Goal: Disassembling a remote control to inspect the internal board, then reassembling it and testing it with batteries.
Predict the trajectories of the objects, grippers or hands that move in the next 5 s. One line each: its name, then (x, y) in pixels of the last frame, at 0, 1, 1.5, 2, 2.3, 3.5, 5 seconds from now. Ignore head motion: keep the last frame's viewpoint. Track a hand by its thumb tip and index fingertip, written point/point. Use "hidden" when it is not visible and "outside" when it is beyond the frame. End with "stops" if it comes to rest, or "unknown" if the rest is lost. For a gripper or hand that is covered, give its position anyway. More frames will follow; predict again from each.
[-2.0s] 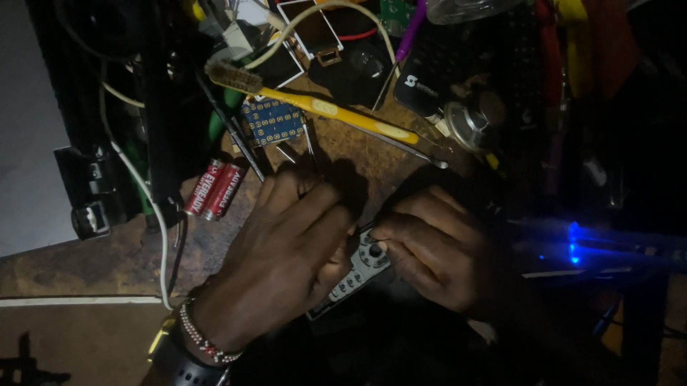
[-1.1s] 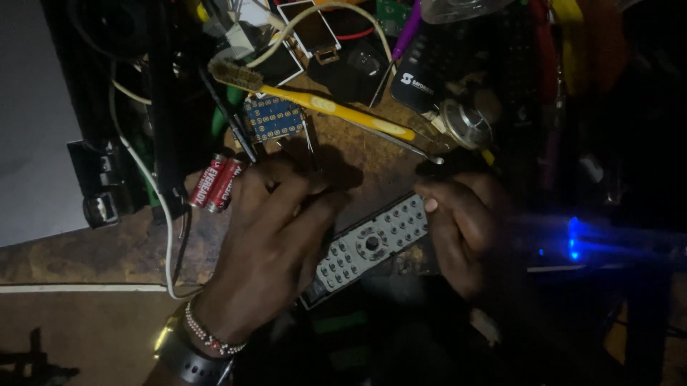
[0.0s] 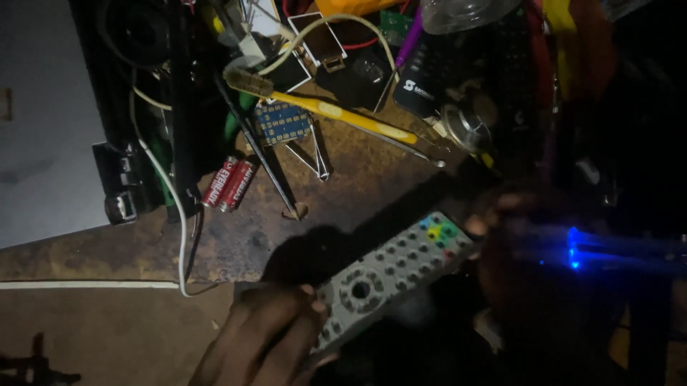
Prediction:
remote front shell with grey rubber keypad: (374, 282) (347, 254) (344, 249) (364, 284) (357, 332) (303, 367) (287, 353)
razor blade: hidden (452, 194) (427, 184) stops
left hand: (338, 341)/(328, 296) (321, 318)/(314, 284) (330, 315)/(318, 282) (325, 291)/(327, 295) outside/(347, 271) outside/(315, 303) (235, 383)/(290, 298)
right hand: (542, 229)/(506, 204) (452, 207)/(449, 194) (430, 232)/(423, 218) (400, 267)/(380, 251) (383, 317)/(349, 300) (435, 250)/(430, 250) (462, 216)/(446, 212)

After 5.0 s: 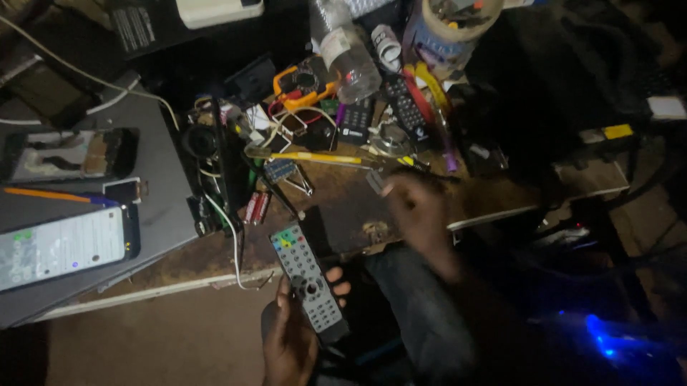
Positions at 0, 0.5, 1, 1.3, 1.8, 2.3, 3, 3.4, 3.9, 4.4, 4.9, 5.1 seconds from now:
remote front shell with grey rubber keypad: (308, 282) (305, 283) (290, 283) (273, 287) (274, 286) (301, 286) (305, 284) (328, 303) (402, 195) (381, 188) stops
black remote back shell with green circuit board: (227, 166) (227, 166) (227, 166) (223, 165) (280, 173) (337, 216) (340, 211) (341, 213) (341, 213) (341, 213) (338, 209) (341, 264)
left hand: (281, 290)/(305, 258) (275, 294)/(300, 259) (264, 298)/(285, 261) (252, 307)/(260, 264) (248, 307)/(264, 265) (275, 304)/(292, 260) (284, 301)/(292, 257) (312, 313)/(308, 281) (321, 304)/(331, 267) (317, 299)/(333, 269) (318, 302)/(330, 271) (314, 298)/(325, 275)
right hand: (391, 187)/(384, 188) (419, 149)/(413, 145) (337, 172)/(330, 162) (221, 194)/(240, 175) (310, 196)/(303, 181) (367, 232)/(356, 219) (366, 260)/(362, 253) (347, 327)/(331, 317) (423, 205)/(410, 206) (396, 226)/(398, 200) (346, 250)/(352, 201) (350, 308)/(361, 259)

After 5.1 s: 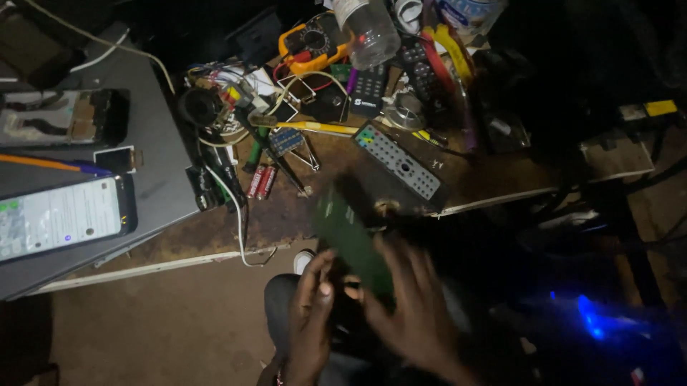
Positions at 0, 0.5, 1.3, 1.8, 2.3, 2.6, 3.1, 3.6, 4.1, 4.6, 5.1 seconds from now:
remote front shell with grey rubber keypad: (400, 164) (400, 164) (400, 164) (400, 164) (400, 164) (400, 164) (375, 231) (362, 264) (371, 269) stops
black remote back shell with green circuit board: (356, 244) (352, 325) (364, 320) (345, 296) (329, 283) (340, 281) (323, 277) (314, 278) (316, 283) (316, 278) (328, 287)
left hand: (327, 280)/(337, 255) (338, 320)/(336, 301) (341, 292)/(365, 269) (317, 294)/(306, 273) (310, 281)/(339, 270) (301, 273)/(355, 258) (281, 278)/(331, 243) (280, 271)/(324, 237) (276, 274)/(330, 241) (285, 270)/(323, 241) (299, 276)/(339, 250)
right hand: (365, 290)/(378, 240) (374, 306)/(368, 275) (367, 270)/(353, 258) (377, 300)/(371, 291) (390, 265)/(386, 262) (414, 191)/(420, 163) (387, 268)/(400, 223) (393, 278)/(378, 258) (404, 269)/(362, 269) (406, 280)/(371, 273) (394, 287)/(378, 261)

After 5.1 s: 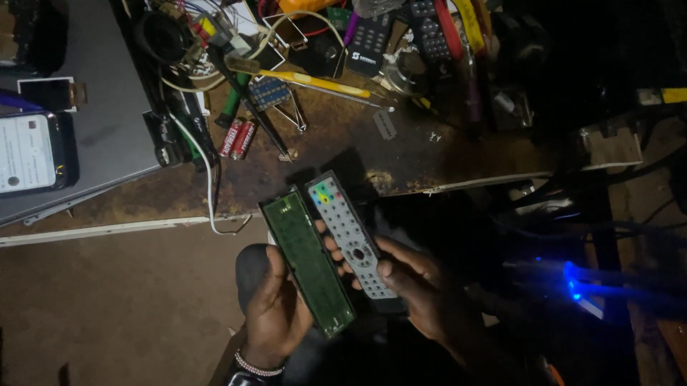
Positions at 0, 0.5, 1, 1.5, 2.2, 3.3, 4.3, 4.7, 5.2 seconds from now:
remote front shell with grey rubber keypad: (353, 243) (312, 248) (313, 256) (313, 263) (364, 286) (314, 278) (308, 288) (300, 287) (296, 296)
black remote back shell with green circuit board: (308, 263) (304, 254) (306, 261) (308, 268) (359, 286) (314, 280) (313, 285) (303, 284) (299, 291)
left hand: (275, 249)/(323, 223) (295, 259)/(307, 223) (290, 257)/(307, 219) (288, 264)/(301, 222) (364, 301)/(376, 261) (291, 274)/(317, 274) (318, 280)/(317, 275) (275, 264)/(283, 250) (254, 258)/(258, 258)
right hand: (383, 266)/(364, 237) (323, 296)/(324, 246) (315, 301)/(322, 252) (316, 309)/(323, 254) (377, 267)/(349, 256) (343, 289)/(333, 261) (329, 304)/(329, 285) (320, 308)/(319, 287) (330, 317)/(329, 299)

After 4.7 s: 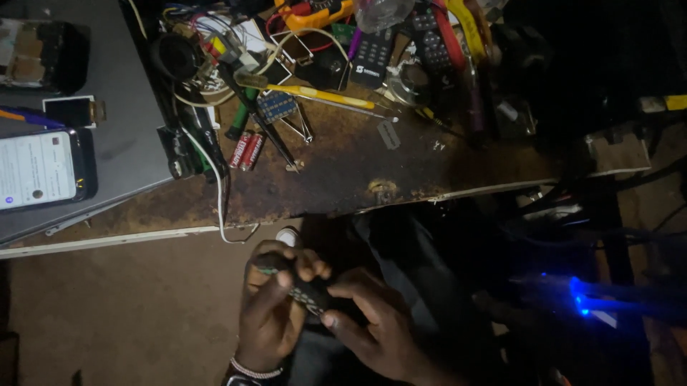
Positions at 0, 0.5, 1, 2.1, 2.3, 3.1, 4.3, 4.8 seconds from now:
remote front shell with grey rubber keypad: (309, 294) (305, 302) (306, 302) (288, 278) (287, 278) (299, 273) (305, 273) (306, 282)
black remote back shell with green circuit board: (312, 291) (308, 298) (310, 298) (291, 273) (290, 273) (301, 266) (305, 280) (306, 288)
left hand: (285, 271)/(292, 257) (264, 266)/(268, 265) (252, 265)/(260, 259) (317, 285)/(302, 265) (311, 287)/(302, 264) (288, 273)/(296, 246) (298, 279)/(300, 258) (307, 294)/(299, 270)
right hand: (328, 315)/(327, 294) (339, 324)/(338, 306) (350, 331)/(347, 307) (346, 319)/(338, 283) (345, 335)/(339, 286) (373, 284)/(352, 272) (344, 305)/(350, 271) (333, 311)/(337, 275)

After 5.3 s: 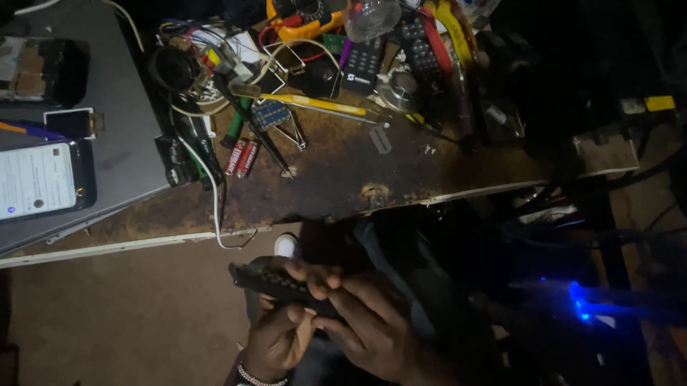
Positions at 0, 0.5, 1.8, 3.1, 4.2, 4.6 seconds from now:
remote front shell with grey rubber keypad: (301, 292) (303, 293) (265, 275) (275, 280) stops
black remote back shell with green circuit board: (298, 297) (301, 297) (265, 277) (282, 276) (278, 276) (276, 274)
pair of red Eveready batteries: (240, 158) (240, 158) (234, 179) (317, 205) (347, 282) (332, 322)
left hand: (293, 303)/(298, 279) (258, 285)/(274, 274) (211, 284)/(284, 224) (238, 264)/(287, 233) (237, 264)/(307, 233) (229, 262)/(296, 229)
right hand: (317, 320)/(324, 289) (316, 317)/(317, 285) (262, 190)/(240, 172) (318, 208)/(311, 174) (346, 274)/(329, 257) (312, 336)/(323, 317)

